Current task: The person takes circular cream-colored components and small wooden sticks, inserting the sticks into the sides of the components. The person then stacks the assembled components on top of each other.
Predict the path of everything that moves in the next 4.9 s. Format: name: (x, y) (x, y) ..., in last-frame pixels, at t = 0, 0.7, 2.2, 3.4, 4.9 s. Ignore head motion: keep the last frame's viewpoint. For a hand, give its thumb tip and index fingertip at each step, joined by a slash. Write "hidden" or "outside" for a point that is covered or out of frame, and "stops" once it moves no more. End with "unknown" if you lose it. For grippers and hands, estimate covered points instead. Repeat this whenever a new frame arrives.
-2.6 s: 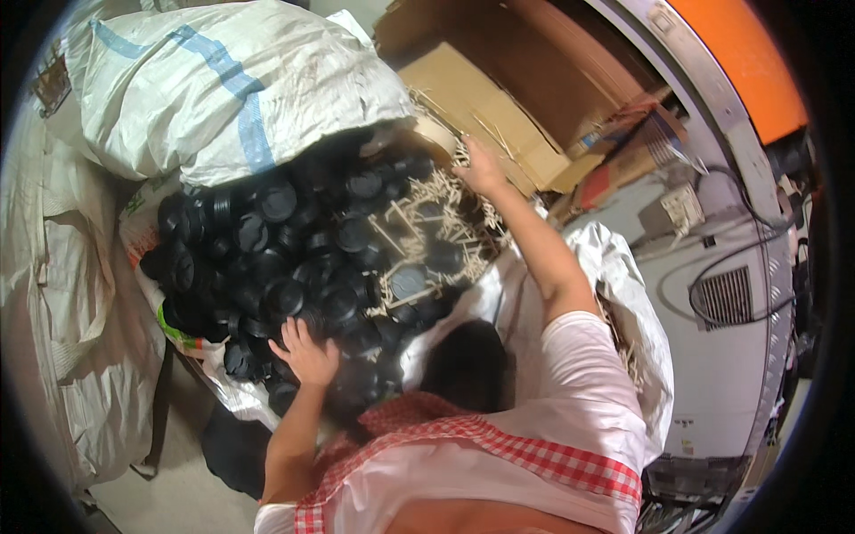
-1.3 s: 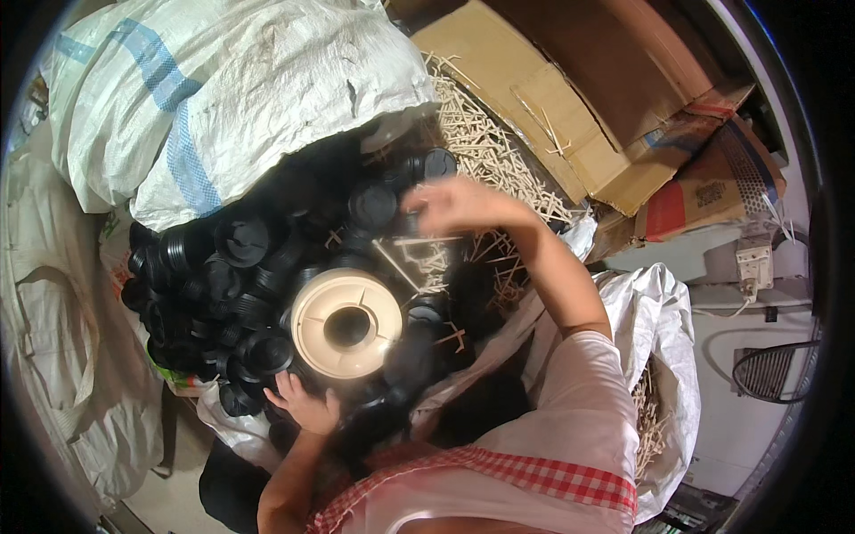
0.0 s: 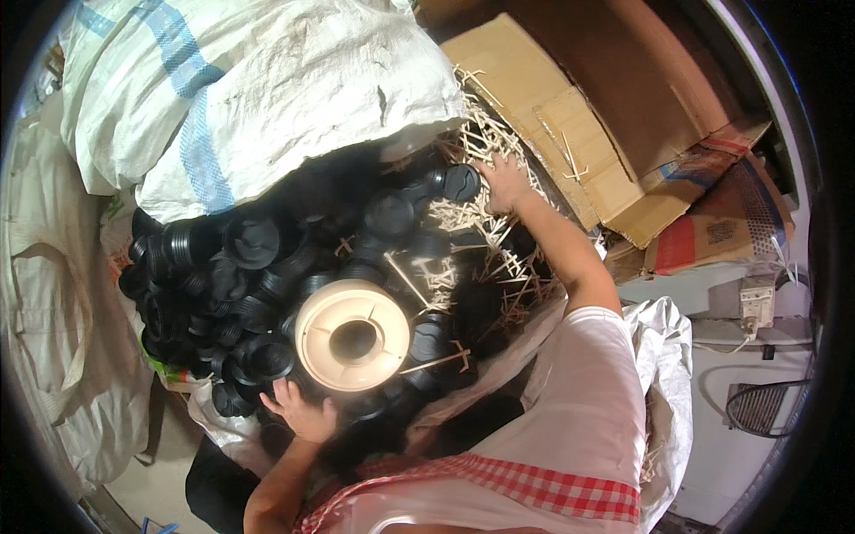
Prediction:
bunch of beige sticks: (492, 184) (492, 184) (511, 193) (708, 461) hidden
left hand: (327, 402)/(293, 380) (328, 399)/(292, 377) (331, 396)/(294, 374) (326, 367)/(289, 343) (324, 396)/(288, 376)
right hand: (492, 212)/(477, 162) (489, 228)/(477, 170) (507, 202)/(494, 177) (670, 474)/(685, 444) (521, 209)/(554, 204)

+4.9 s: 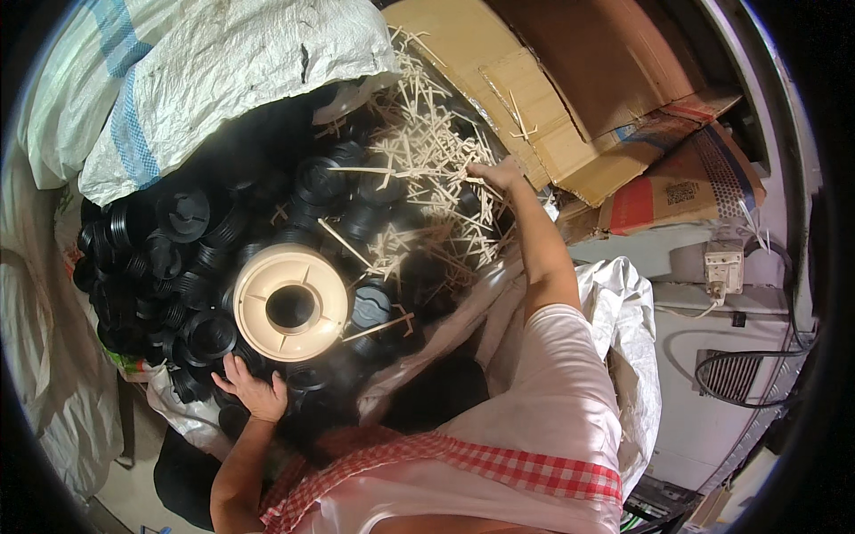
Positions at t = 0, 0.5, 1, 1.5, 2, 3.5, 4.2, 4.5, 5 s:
bunch of beige sticks: (454, 174) (454, 174) (454, 174) (452, 169) (456, 171) (477, 194) (572, 263) (687, 443) hidden
right hand: (465, 169)/(501, 164) (459, 165)/(502, 157) (458, 170)/(480, 168) (453, 173)/(482, 153) (466, 173)/(493, 158) (479, 197)/(486, 164) (571, 238)/(564, 179) (679, 428)/(716, 352) (583, 339)/(589, 302)

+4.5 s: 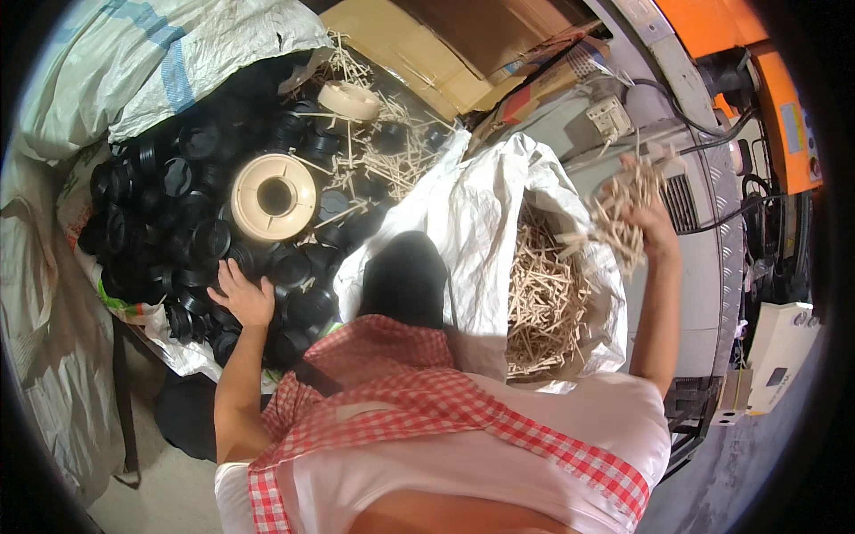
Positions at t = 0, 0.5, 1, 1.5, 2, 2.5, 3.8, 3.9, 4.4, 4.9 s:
bunch of beige sticks: hidden (387, 169) (387, 169) (381, 165) (380, 162) (378, 163) (537, 109) (608, 159) hidden hidden
left hand: (262, 279)/(230, 259) (258, 283)/(226, 263) (262, 295)/(230, 275) (264, 292)/(231, 272) (264, 291)/(231, 272) (265, 290)/(231, 271) (267, 275)/(234, 252) (265, 276)/(232, 253) (261, 280)/(228, 257) (263, 296)/(230, 277)
right hand: (615, 218)/(618, 159) (496, 176)/(492, 152) (392, 160)/(386, 146) (369, 170)/(384, 134) (373, 163)/(380, 132) (379, 158)/(379, 144) (536, 116)/(523, 107) (608, 162)/(598, 147) (556, 201)/(551, 170) (390, 113)/(402, 108)

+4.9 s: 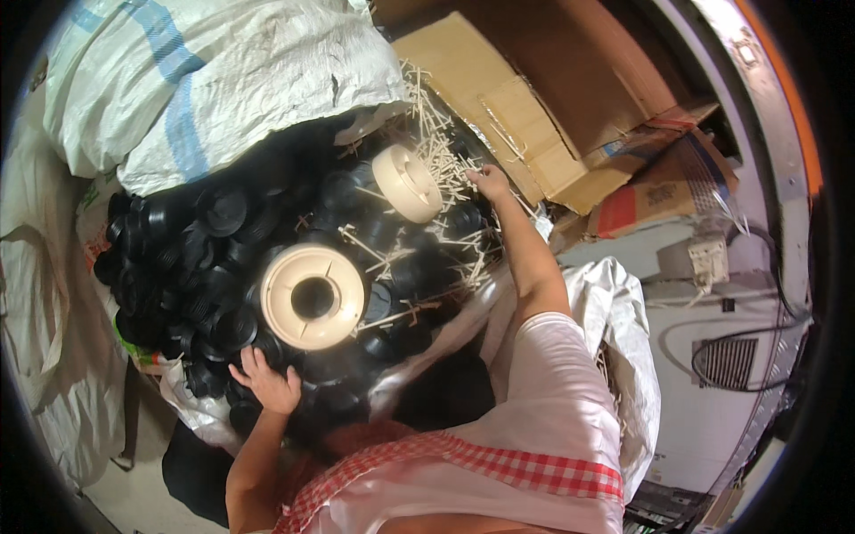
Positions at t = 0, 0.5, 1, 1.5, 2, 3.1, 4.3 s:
cream plastic ring: (407, 183) (407, 183) (407, 183) (404, 188) (401, 195) (392, 209) (455, 271)
bunch of beige sticks: (444, 154) (444, 154) (438, 165) (429, 143) (426, 140) (422, 142) (523, 73)
left hand: (290, 370)/(256, 347) (290, 373)/(255, 352) (289, 376)/(253, 355) (292, 375)/(256, 354) (291, 373)/(253, 354) (292, 372)/(256, 351) (308, 357)/(264, 322)
right hand: (464, 178)/(479, 172) (456, 171)/(476, 178) (428, 159)/(449, 158) (411, 156)/(453, 155) (401, 158)/(450, 148) (407, 168)/(437, 154) (539, 40)/(590, 50)

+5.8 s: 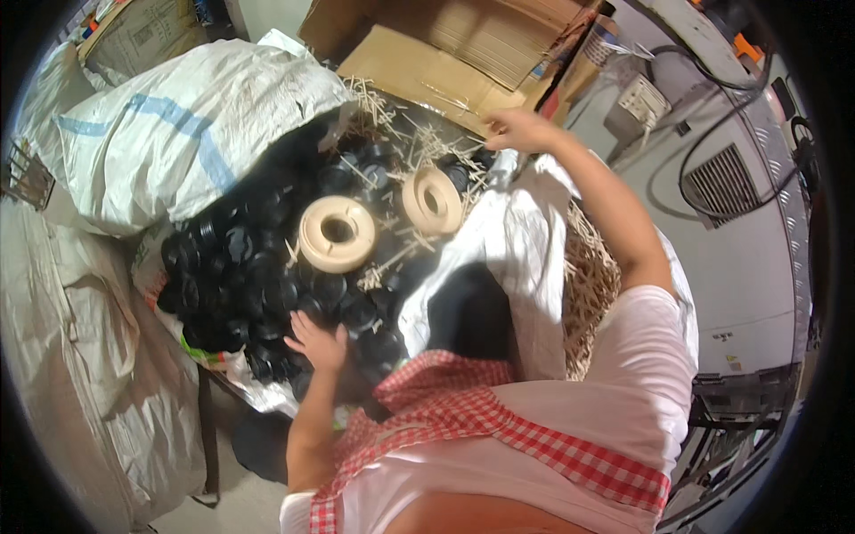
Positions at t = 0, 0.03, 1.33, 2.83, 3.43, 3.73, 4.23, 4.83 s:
bunch of beige sticks: (366, 107) (366, 107) (363, 90) (421, 92) (702, 229) hidden hidden hidden
left hand: (342, 327)/(298, 312) (343, 327)/(299, 312) (350, 355)/(303, 348) (345, 328)/(307, 317) (345, 320)/(302, 305) (347, 323)/(301, 305) (348, 324)/(306, 313) (346, 334)/(307, 319)
right hand: (492, 146)/(487, 120) (476, 141)/(471, 116) (354, 98)/(355, 92) (413, 91)/(416, 89) (672, 215)/(671, 174) (651, 292)/(642, 240) (463, 179)/(447, 144) (417, 187)/(418, 153)

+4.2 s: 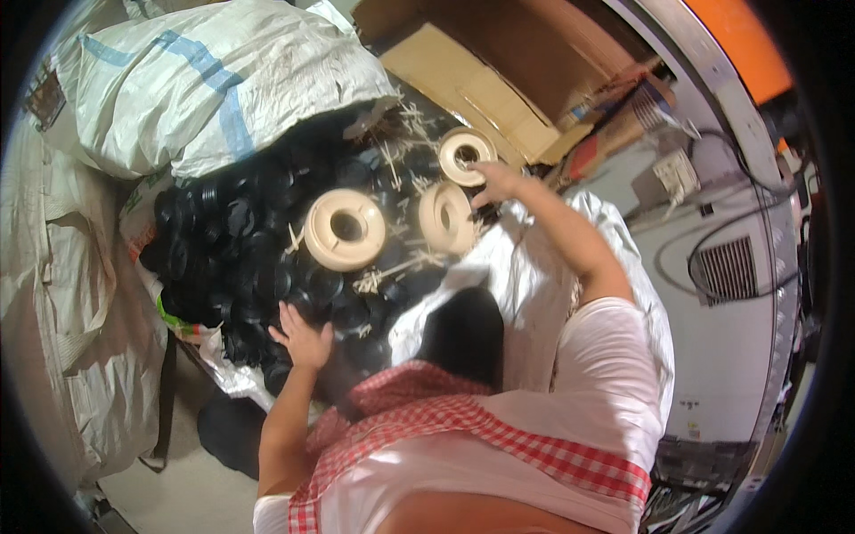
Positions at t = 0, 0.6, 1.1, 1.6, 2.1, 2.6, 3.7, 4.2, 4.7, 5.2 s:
cream plastic ring: (448, 218) (448, 218) (296, 229) (291, 255) stops
small cream plastic ring: (466, 156) (451, 175) (255, 340) stops
left hand: (327, 328)/(285, 308) (322, 336)/(285, 315) (319, 332)/(280, 318) (321, 342)/(280, 323) (320, 337)/(279, 324) (321, 343)/(280, 328) (318, 354)/(277, 341) unknown
right hand: (475, 207)/(466, 167) (426, 204)/(434, 168) (316, 216)/(321, 196) (449, 196)/(452, 163) (452, 153)/(445, 137) (433, 175)/(444, 166) (427, 204)/(446, 161) (447, 195)/(452, 160) (445, 196)/(452, 167) (453, 189)/(450, 169)

